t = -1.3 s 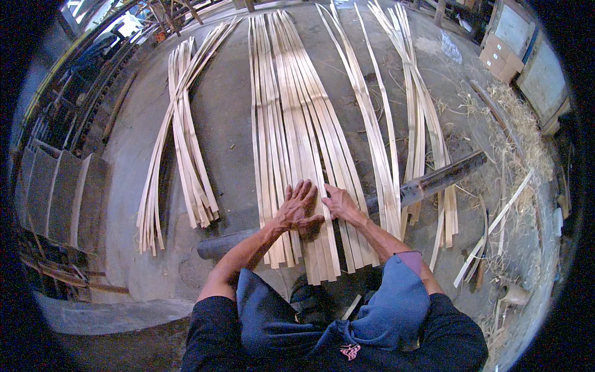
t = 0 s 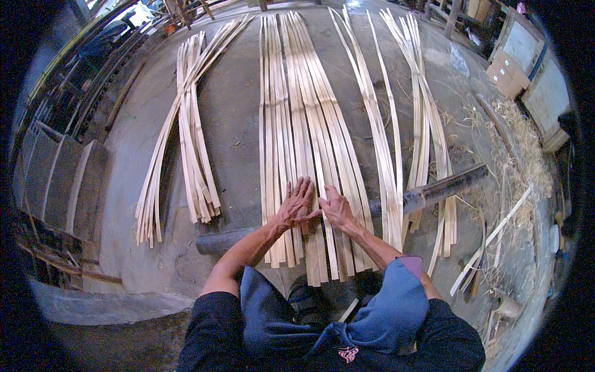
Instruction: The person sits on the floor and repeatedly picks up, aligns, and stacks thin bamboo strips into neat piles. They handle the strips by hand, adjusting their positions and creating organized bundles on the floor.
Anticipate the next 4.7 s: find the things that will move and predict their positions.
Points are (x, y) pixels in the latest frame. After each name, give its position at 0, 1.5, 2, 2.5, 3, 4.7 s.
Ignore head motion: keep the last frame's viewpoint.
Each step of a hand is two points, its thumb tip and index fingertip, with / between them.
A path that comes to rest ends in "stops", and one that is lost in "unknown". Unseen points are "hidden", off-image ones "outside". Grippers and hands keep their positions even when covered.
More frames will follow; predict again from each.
thin bamboo strip: (314, 149) (323, 148) (331, 149) stops
right hand: (320, 199)/(327, 186) (334, 187)/(338, 179) (340, 191)/(342, 181) (329, 197)/(333, 186) stops

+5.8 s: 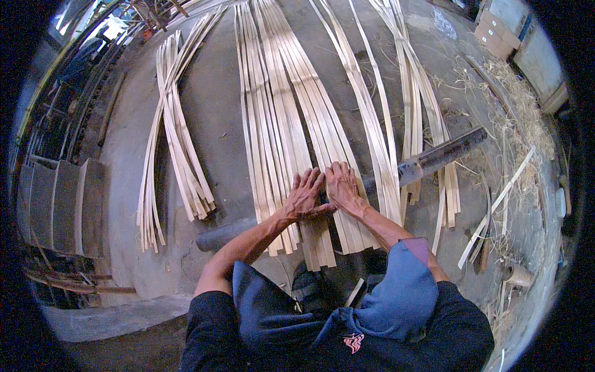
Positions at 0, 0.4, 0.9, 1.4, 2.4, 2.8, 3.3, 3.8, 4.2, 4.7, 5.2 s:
thin bamboo strip: hidden hidden hidden hidden hidden hidden (358, 103) (358, 103) (360, 108) (343, 108) (342, 110)
left hand: (332, 207)/(321, 172) (333, 210)/(320, 171) (337, 215)/(326, 171) (338, 214)/(326, 169) (321, 194)/(318, 169) (327, 190)/(324, 168) (329, 193)/(326, 169) (329, 189)/(323, 165) (362, 213)/(363, 181) stops
right hand: (331, 180)/(330, 174) (333, 182)/(332, 172) (333, 189)/(334, 171) (329, 197)/(335, 171) (327, 194)/(328, 180) (333, 195)/(334, 179) (332, 198)/(333, 182) (340, 186)/(340, 173) (381, 165)/(383, 163) (372, 162)/(368, 158) (371, 168)/(367, 155)

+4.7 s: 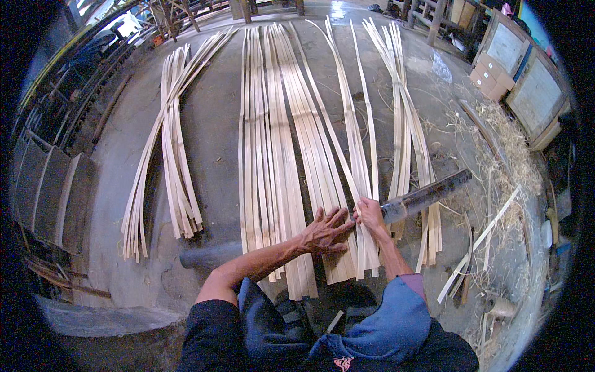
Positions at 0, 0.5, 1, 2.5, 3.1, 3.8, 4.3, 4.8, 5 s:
thin bamboo strip: (337, 147) (335, 149) (335, 155) (303, 160) (298, 164) stops
left hand: (345, 250)/(354, 219) (342, 251)/(351, 221) (340, 250)/(345, 221) (312, 232)/(309, 209) (303, 249)/(304, 212) (303, 250)/(303, 214) (302, 253)/(305, 212) (307, 245)/(301, 212) (308, 245)/(301, 211)
right hand: (359, 201)/(356, 197) (358, 207)/(355, 194) (347, 210)/(353, 191) (312, 213)/(316, 199) (307, 218)/(309, 202) (304, 217)/(307, 205) (309, 220)/(313, 206) (309, 222)/(314, 205) (308, 218)/(314, 199)

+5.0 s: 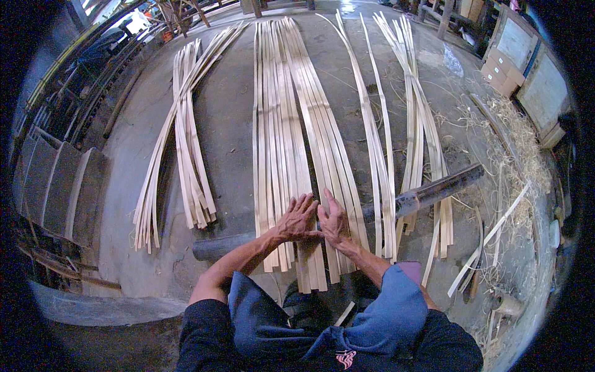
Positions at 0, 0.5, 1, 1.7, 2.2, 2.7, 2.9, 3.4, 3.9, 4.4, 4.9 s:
right hand: (322, 207)/(328, 188) (342, 203)/(347, 187) (361, 199)/(364, 186) (365, 202)/(366, 188) (363, 195)/(365, 181) (360, 198)/(362, 185) (361, 195)/(364, 182) (358, 198)/(361, 185) (355, 203)/(355, 194) (362, 189)/(359, 178) (356, 194)/(354, 183)

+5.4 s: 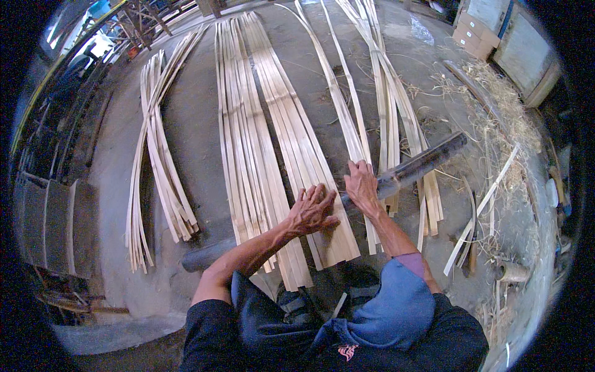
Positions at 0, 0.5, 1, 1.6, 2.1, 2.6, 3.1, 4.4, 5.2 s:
thin bamboo strip: (343, 126) (350, 129) (337, 123) (334, 121) (315, 130) (318, 130) (307, 113) (277, 148) (278, 157)
right hand: (348, 180)/(350, 168) (364, 174)/(365, 167) (363, 175)/(357, 171) (358, 178)/(357, 167) (338, 184)/(340, 177) (339, 175)/(338, 167) (324, 160)/(324, 145) (298, 204)/(302, 187) (293, 205)/(295, 195)

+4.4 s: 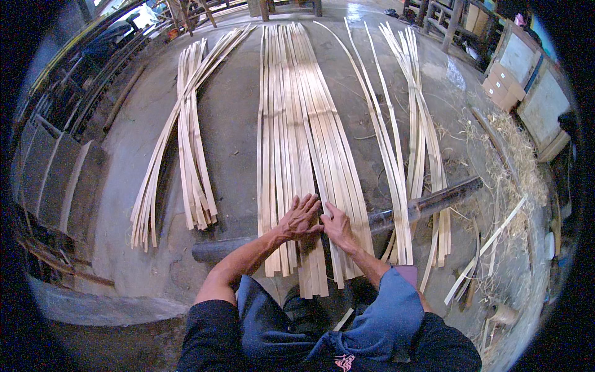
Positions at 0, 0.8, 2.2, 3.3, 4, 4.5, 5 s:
thin bamboo strip: (259, 151) (259, 151) (259, 156) (233, 170) (241, 161) (240, 156) (239, 156)
thin bamboo strip: hidden hidden hidden (273, 165) (287, 154) (322, 153) (314, 162)
right hand: (323, 216)/(328, 202) (319, 216)/(322, 207) (295, 200)/(300, 186) (264, 227)/(271, 221) (273, 199)/(284, 188) (316, 200)/(325, 191) (316, 225)/(325, 217)

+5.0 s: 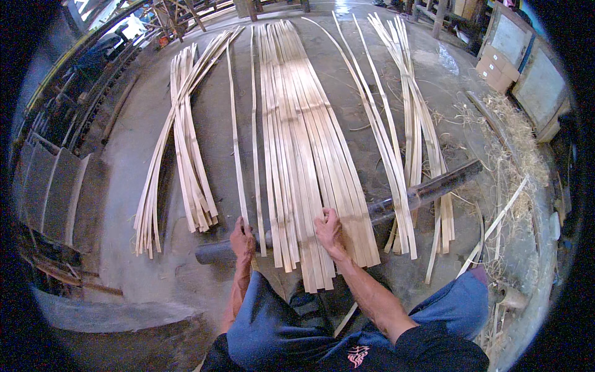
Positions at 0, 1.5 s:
left hand: (248, 226)/(240, 217) (322, 214)/(321, 195)
right hand: (317, 219)/(325, 210) (325, 220)/(330, 198)

